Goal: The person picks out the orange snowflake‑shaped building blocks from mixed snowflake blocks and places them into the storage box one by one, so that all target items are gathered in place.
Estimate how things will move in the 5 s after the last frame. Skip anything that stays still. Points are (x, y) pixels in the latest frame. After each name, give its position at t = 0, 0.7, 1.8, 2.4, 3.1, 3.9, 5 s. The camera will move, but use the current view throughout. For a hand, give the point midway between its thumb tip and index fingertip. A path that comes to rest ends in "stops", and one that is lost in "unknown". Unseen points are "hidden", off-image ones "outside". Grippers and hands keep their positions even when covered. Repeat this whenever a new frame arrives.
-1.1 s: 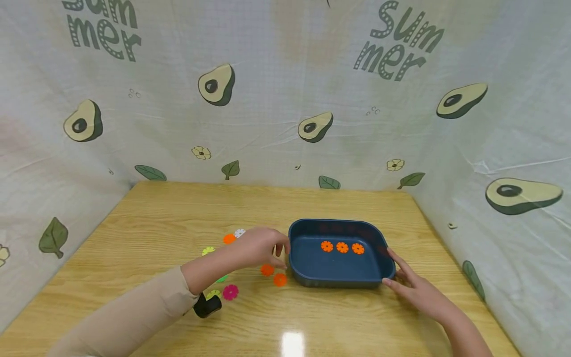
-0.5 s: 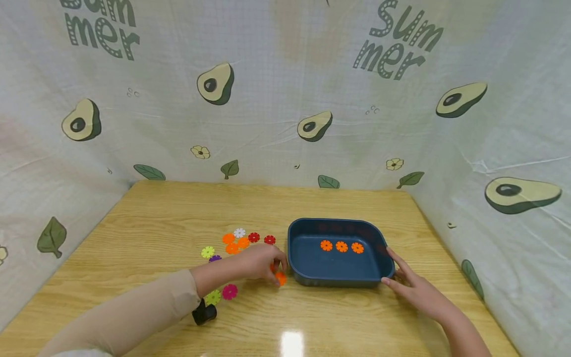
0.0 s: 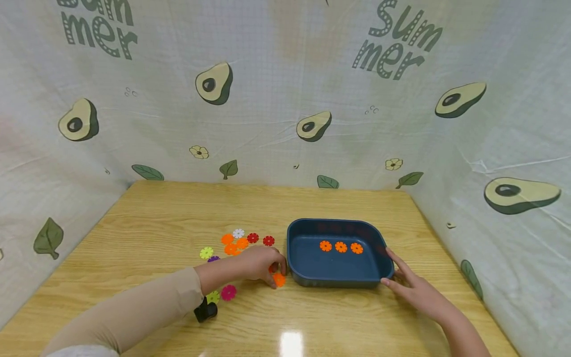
orange snowflake block: (278, 281) (279, 280) (273, 276) (277, 244) (304, 236) (316, 238) (313, 244)
left hand: (280, 287) (280, 288) (275, 283) (279, 249) (306, 239) (319, 238) (317, 244)

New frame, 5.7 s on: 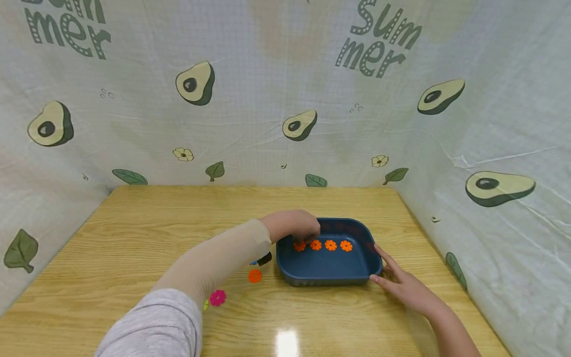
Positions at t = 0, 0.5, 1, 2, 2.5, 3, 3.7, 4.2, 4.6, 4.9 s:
orange snowflake block: (254, 276) (254, 276) (254, 276) (254, 276) (254, 276) (254, 276) (253, 276) (253, 276) (254, 272) (259, 257)
left hand: (304, 247) (304, 244) (301, 242) (274, 249) (263, 261) (255, 281) (254, 284) (254, 285) (257, 281) (262, 264)

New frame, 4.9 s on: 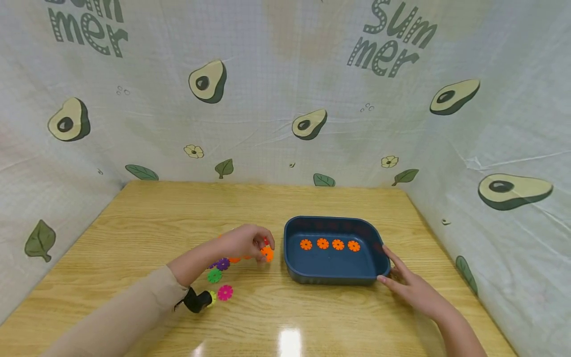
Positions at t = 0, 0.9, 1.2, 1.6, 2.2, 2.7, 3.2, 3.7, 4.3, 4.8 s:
orange snowflake block: (268, 254) (297, 236) (299, 237) (300, 238) (298, 242) stops
left hand: (270, 261) (301, 241) (304, 242) (303, 242) (298, 245) (298, 246) (298, 243) (303, 244) (299, 246) (288, 244)

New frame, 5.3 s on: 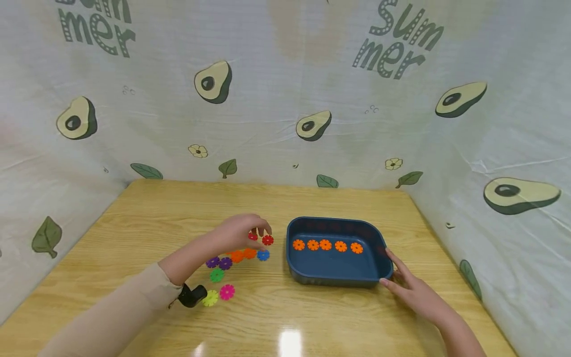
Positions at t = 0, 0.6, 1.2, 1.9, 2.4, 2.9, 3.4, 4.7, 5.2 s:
orange snowflake block: hidden (226, 238) (226, 238) (227, 237) (227, 237) (226, 236) (229, 230) (294, 240) (323, 248)
left hand: (267, 246) (237, 247) (227, 241) (226, 240) (227, 240) (226, 240) (230, 232) (296, 242) (327, 252)

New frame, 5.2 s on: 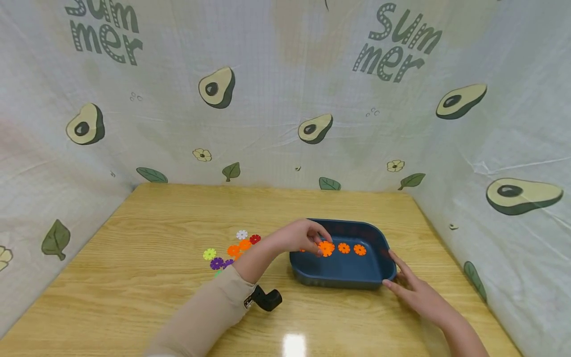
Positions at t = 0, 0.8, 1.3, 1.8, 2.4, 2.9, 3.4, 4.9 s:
orange snowflake block: (326, 249) (357, 255) (364, 258) (364, 265) stops
left hand: (330, 253) (362, 261) (370, 263) (369, 271) (372, 273) (375, 271) (369, 261) (276, 257)

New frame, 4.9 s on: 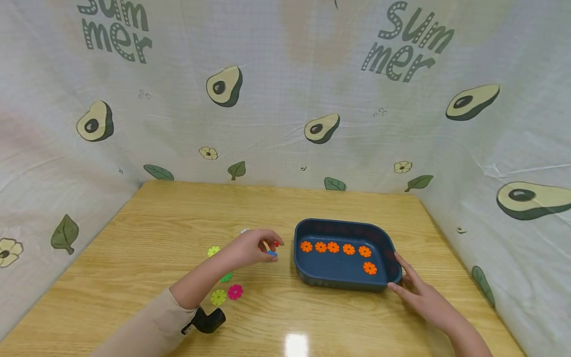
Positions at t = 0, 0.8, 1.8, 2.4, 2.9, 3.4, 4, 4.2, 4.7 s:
orange snowflake block: (246, 257) (246, 257) (246, 257) (246, 257) (251, 256) (261, 253) (286, 251) (300, 251) (328, 257)
left hand: (281, 257) (251, 263) (245, 262) (246, 262) (252, 261) (260, 256) (287, 255) (301, 255) (332, 261)

